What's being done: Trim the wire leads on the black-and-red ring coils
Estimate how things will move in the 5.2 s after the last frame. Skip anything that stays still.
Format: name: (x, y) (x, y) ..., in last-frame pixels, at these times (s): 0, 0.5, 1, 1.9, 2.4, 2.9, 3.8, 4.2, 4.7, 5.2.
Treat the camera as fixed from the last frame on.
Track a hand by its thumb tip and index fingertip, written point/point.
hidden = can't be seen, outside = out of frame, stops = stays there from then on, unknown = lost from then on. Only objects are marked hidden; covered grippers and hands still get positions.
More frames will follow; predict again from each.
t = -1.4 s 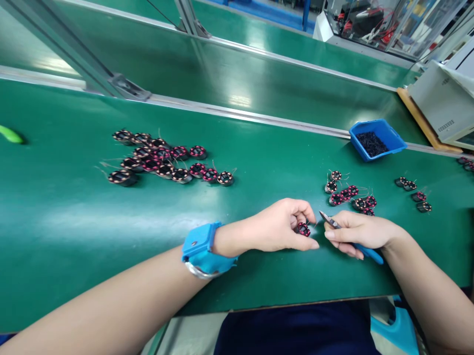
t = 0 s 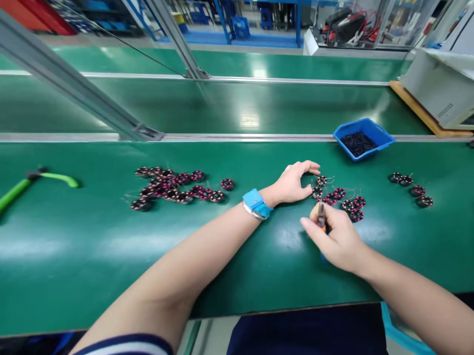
blue-handled wire cutters: (322, 225) (354, 140) (346, 156) (322, 211) (319, 207) (319, 207) (316, 210) (321, 215) (317, 216) (317, 222)
black-and-red ring coil: (322, 180) (314, 178) (282, 203) (282, 203) (283, 209) (283, 209) (284, 209) (283, 213) (286, 217) (286, 219)
left hand: (309, 189)/(320, 169) (317, 186)/(319, 177) (292, 210)/(285, 199) (292, 213)/(285, 200) (298, 219)/(281, 207) (298, 219)/(281, 209) (298, 220)/(280, 209) (297, 223)/(280, 213) (299, 228)/(282, 218) (298, 230)/(282, 221)
right hand: (304, 221)/(317, 229) (359, 150)/(361, 140) unknown

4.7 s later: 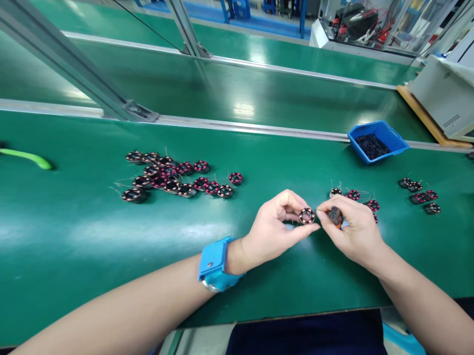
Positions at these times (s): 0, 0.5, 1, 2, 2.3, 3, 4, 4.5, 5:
blue-handled wire cutters: (336, 217) (338, 223) (349, 219) (340, 223) (339, 222) (345, 216) (331, 228) (366, 232) (346, 223)
black-and-red ring coil: (307, 216) (307, 218) (311, 219) (315, 212) (316, 211) (323, 198) (294, 187) (295, 190) (301, 215)
left hand: (319, 229)/(302, 217) (319, 230)/(303, 221) (318, 231)/(312, 220) (300, 195)/(291, 213) (309, 199)/(293, 215) (307, 199)/(297, 192) (300, 193)/(298, 185) (305, 195)/(303, 187) (311, 228)/(314, 215)
right hand: (320, 216)/(318, 220) (319, 219)/(310, 223) (323, 221)/(315, 215) (314, 217)/(317, 221) (314, 216)/(315, 218) (324, 199)/(323, 205) (311, 229)/(316, 227) (340, 229)/(341, 217) (331, 227)/(339, 238)

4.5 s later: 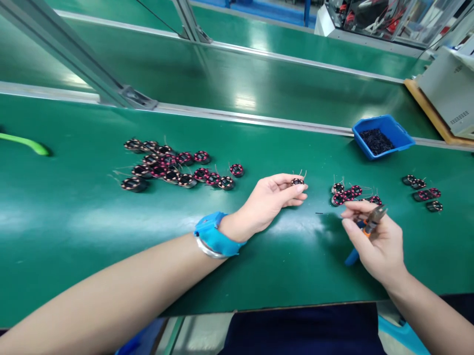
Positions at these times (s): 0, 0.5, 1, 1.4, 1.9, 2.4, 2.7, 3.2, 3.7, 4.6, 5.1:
blue-handled wire cutters: (368, 228) (348, 218) (348, 230) (347, 231) (347, 231) (347, 231) (346, 233) (345, 232) (344, 230) (396, 223) (414, 188)
black-and-red ring coil: (297, 183) (303, 209) (303, 215) (302, 216) (302, 216) (302, 217) (302, 216) (303, 216) (304, 227) (243, 180) (243, 180)
left hand: (308, 189)/(305, 180) (313, 222)/(316, 209) (315, 231)/(320, 217) (313, 233)/(321, 218) (311, 233)/(322, 217) (311, 235)/(322, 218) (314, 233)/(321, 217) (313, 234)/(322, 218) (311, 245)/(324, 227) (267, 201)/(269, 182) (330, 196)/(336, 182)
right hand: (342, 224)/(343, 212) (333, 222)/(340, 233) (329, 237)/(339, 249) (327, 237)/(337, 251) (326, 238)/(337, 250) (326, 237)/(337, 250) (325, 238)/(337, 251) (324, 236)/(337, 253) (321, 232)/(335, 249) (375, 221)/(371, 237) (403, 170)/(394, 187)

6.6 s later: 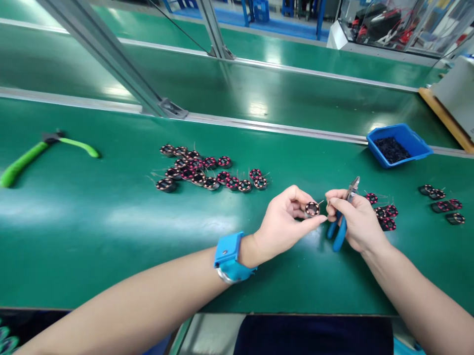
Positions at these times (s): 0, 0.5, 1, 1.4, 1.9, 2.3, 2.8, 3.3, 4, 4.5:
blue-handled wire cutters: (344, 209) (345, 206) (345, 207) (345, 207) (345, 207) (345, 207) (345, 208) (346, 210) (351, 219) (346, 223)
black-and-red ring coil: (313, 209) (315, 212) (316, 213) (316, 213) (316, 213) (316, 212) (315, 213) (313, 211) (315, 214) (318, 220)
left hand: (328, 222)/(310, 209) (329, 223)/(313, 214) (331, 224)/(314, 214) (331, 224)/(313, 214) (330, 223)/(314, 213) (330, 223)/(313, 214) (329, 223)/(314, 214) (327, 221)/(312, 213) (326, 225)/(317, 214) (330, 233)/(321, 221)
right hand: (329, 197)/(327, 197) (331, 193)/(331, 190) (331, 194)/(331, 190) (331, 194)/(331, 190) (331, 194)/(331, 190) (331, 194)/(331, 190) (330, 194)/(330, 190) (327, 199)/(328, 194) (334, 215)/(327, 214) (329, 222)/(325, 222)

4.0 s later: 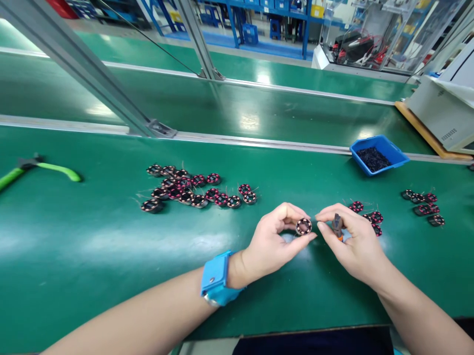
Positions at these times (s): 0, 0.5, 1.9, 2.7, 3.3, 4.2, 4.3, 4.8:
blue-handled wire cutters: (338, 229) (334, 233) (328, 234) (321, 243) (318, 226) (344, 227) (335, 236) (335, 239)
black-and-red ring coil: (304, 227) (308, 232) (311, 223) (305, 232) (305, 217) (314, 235) (314, 242) (316, 246)
left hand: (315, 237)/(305, 227) (319, 245)/(310, 234) (309, 228)/(308, 218) (305, 217)/(300, 221) (316, 228)/(308, 211) (321, 248)/(310, 218) (322, 253)/(312, 218) (322, 258)/(314, 220)
right hand: (322, 226)/(315, 226) (318, 233)/(314, 233) (307, 235)/(306, 220) (305, 240)/(302, 229) (308, 229)/(304, 217) (318, 219)/(321, 219) (310, 231)/(313, 229) (311, 234)/(315, 236)

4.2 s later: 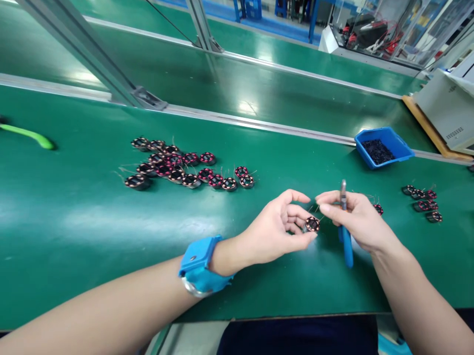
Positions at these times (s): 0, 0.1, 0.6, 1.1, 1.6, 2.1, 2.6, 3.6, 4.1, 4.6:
blue-handled wire cutters: (344, 217) (335, 225) (335, 229) (360, 225) (366, 260) (344, 234) stops
black-and-red ring coil: (313, 224) (313, 230) (314, 235) (312, 227) (309, 223) (308, 227) stops
left hand: (319, 237)/(309, 206) (321, 242)/(311, 207) (320, 247)/(313, 209) (318, 243)/(314, 216) (315, 238)/(315, 219) (315, 241)/(319, 221) (315, 243)/(319, 222) (315, 243)/(320, 223) (315, 243)/(321, 224) (316, 245)/(316, 223)
right hand: (319, 208)/(320, 208) (309, 220)/(311, 218) (310, 223)/(313, 225) (341, 211)/(346, 220) (349, 253)/(340, 239) (326, 239)/(339, 255) (324, 237)/(335, 253) (325, 238)/(337, 254) stops

